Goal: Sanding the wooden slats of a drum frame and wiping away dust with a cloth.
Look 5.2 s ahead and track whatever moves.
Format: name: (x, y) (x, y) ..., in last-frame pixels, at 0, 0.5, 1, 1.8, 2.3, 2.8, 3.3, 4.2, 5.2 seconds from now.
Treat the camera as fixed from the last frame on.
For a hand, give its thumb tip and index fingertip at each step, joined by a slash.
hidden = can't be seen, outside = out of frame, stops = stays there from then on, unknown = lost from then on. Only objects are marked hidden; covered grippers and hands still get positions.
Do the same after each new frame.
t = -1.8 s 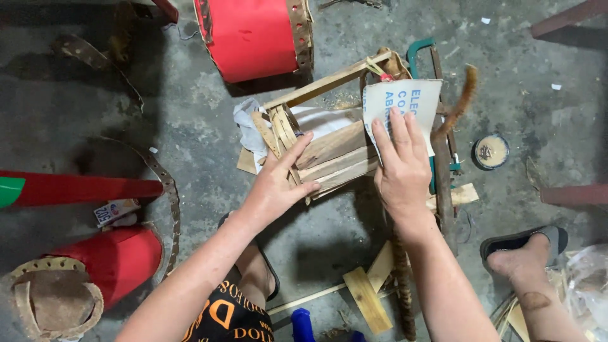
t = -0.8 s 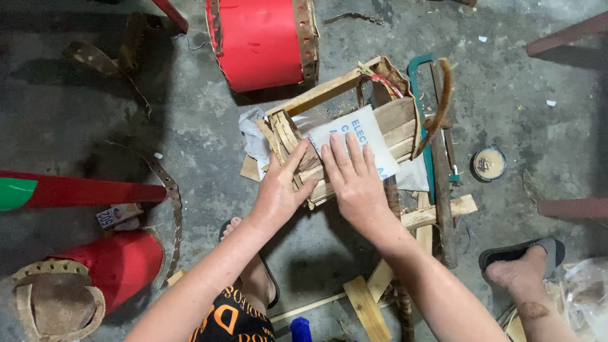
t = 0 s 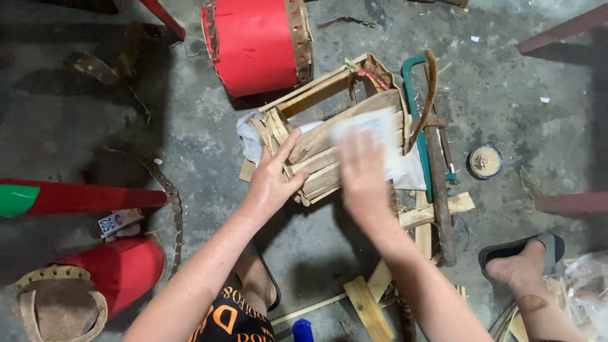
wooden slatted drum frame: (333, 130) (331, 128) (332, 127) (330, 126) (331, 125) (330, 124) (329, 125) (326, 123) (320, 121)
sandpaper sheet with printed white back: (366, 145) (358, 148) (352, 163) (375, 160) (334, 179) (339, 133) (370, 114) (342, 159) (476, 104)
left hand: (306, 178)/(299, 131) (302, 173)/(294, 127) (299, 173)/(294, 126) (296, 168)/(290, 121) (296, 167)/(290, 120) (297, 167)/(291, 121) (298, 167)/(290, 120) (289, 163)/(283, 116) (286, 163)/(279, 117)
right hand: (346, 165)/(337, 143) (343, 172)/(327, 151) (338, 181)/(323, 160) (356, 178)/(344, 159) (325, 200)/(307, 186) (333, 152)/(312, 133) (338, 138)/(330, 114) (332, 178)/(318, 159) (473, 126)/(492, 97)

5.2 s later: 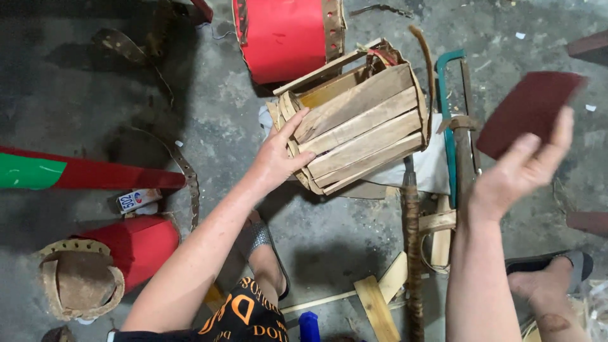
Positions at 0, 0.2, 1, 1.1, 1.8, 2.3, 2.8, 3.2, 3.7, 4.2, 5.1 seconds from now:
wooden slatted drum frame: (349, 119) (350, 120) (371, 144) (373, 142) (369, 136) (369, 136) (371, 138) (368, 136) (370, 137) (371, 137) (366, 136)
sandpaper sheet with printed white back: (528, 114) (435, 115) (451, 141) (453, 141) (445, 131) (367, 165) (404, 148) (408, 145) (412, 155) (375, 179) (368, 198)
left hand: (309, 159)/(306, 110) (313, 160)/(306, 110) (339, 182)/(311, 115) (341, 187)/(317, 119) (335, 180)/(329, 128) (329, 181)/(323, 128) (332, 182)/(306, 127) (333, 189)/(303, 136) (329, 188)/(301, 138) (328, 187)/(300, 138) (323, 185)/(295, 137)
right hand: (521, 138)/(549, 108) (443, 126)/(444, 101) (444, 144)/(451, 129) (441, 143)/(447, 128) (422, 156)/(424, 129) (356, 182)/(345, 162) (383, 165)/(379, 145) (388, 168)/(391, 144) (393, 179)/(385, 155) (371, 196)/(358, 176) (373, 211)/(359, 194)

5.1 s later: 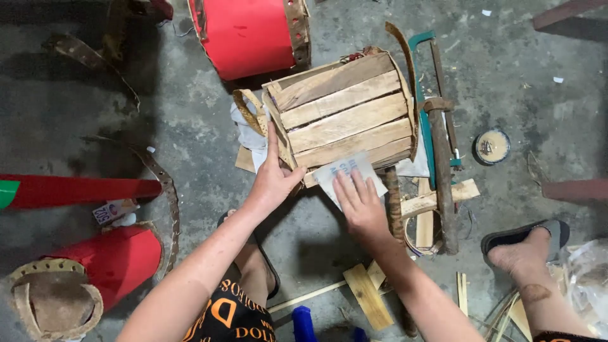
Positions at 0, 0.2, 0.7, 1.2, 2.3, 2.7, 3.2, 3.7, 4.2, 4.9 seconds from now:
wooden slatted drum frame: (340, 117) (342, 117) (338, 116) (337, 114) (332, 116) (329, 118) (330, 114) (349, 136) (354, 147) (368, 160)
sandpaper sheet with printed white back: (350, 181) (391, 164) (401, 172) (383, 140) (338, 87) (475, 105) (416, 111) (435, 94) (435, 106) (440, 115)
left hand: (301, 172)/(268, 125) (301, 171)/(268, 125) (300, 169)/(266, 124) (300, 170)/(267, 126) (297, 174)/(266, 132) (293, 171)/(237, 136) (308, 206)/(287, 162) (316, 190)/(278, 139) (317, 197)/(300, 139) (341, 210)/(324, 143)
right hand: (356, 193)/(340, 177) (379, 187)/(369, 162) (395, 194)/(392, 169) (367, 167)/(359, 142) (322, 113)/(312, 94) (462, 129)/(466, 117) (403, 129)/(404, 141) (424, 103)/(418, 120) (424, 117)/(426, 137) (428, 127)/(436, 135)

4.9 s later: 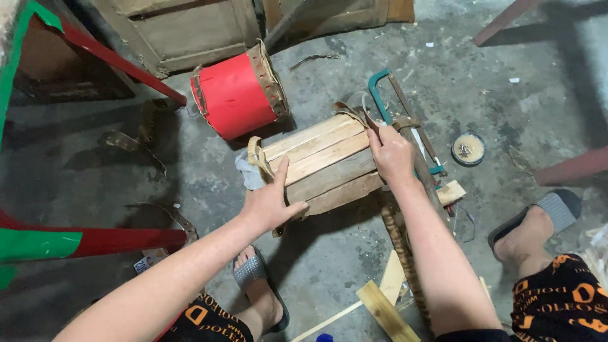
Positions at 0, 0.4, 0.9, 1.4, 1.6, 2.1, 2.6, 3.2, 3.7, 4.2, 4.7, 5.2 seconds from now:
wooden slatted drum frame: (321, 164) (317, 161) (313, 161) stops
sandpaper sheet with printed white back: (371, 121) (391, 108) (315, 181) (340, 181) (369, 171) (352, 182) (334, 194) (329, 198) (336, 197) (339, 195) (343, 185) (341, 182)
left hand: (304, 203)/(283, 157) (299, 202)/(278, 155) (293, 202)/(274, 155) stops
right hand: (364, 131)/(374, 136) (386, 139)/(378, 112) (313, 195)/(293, 180) (335, 190)/(319, 176) (359, 183)/(347, 163) (348, 193)/(332, 175) (333, 202)/(317, 187) (328, 205)/(312, 191) (333, 204)/(319, 190) (335, 202)/(321, 190) (339, 195)/(323, 180) (338, 193)/(322, 176)

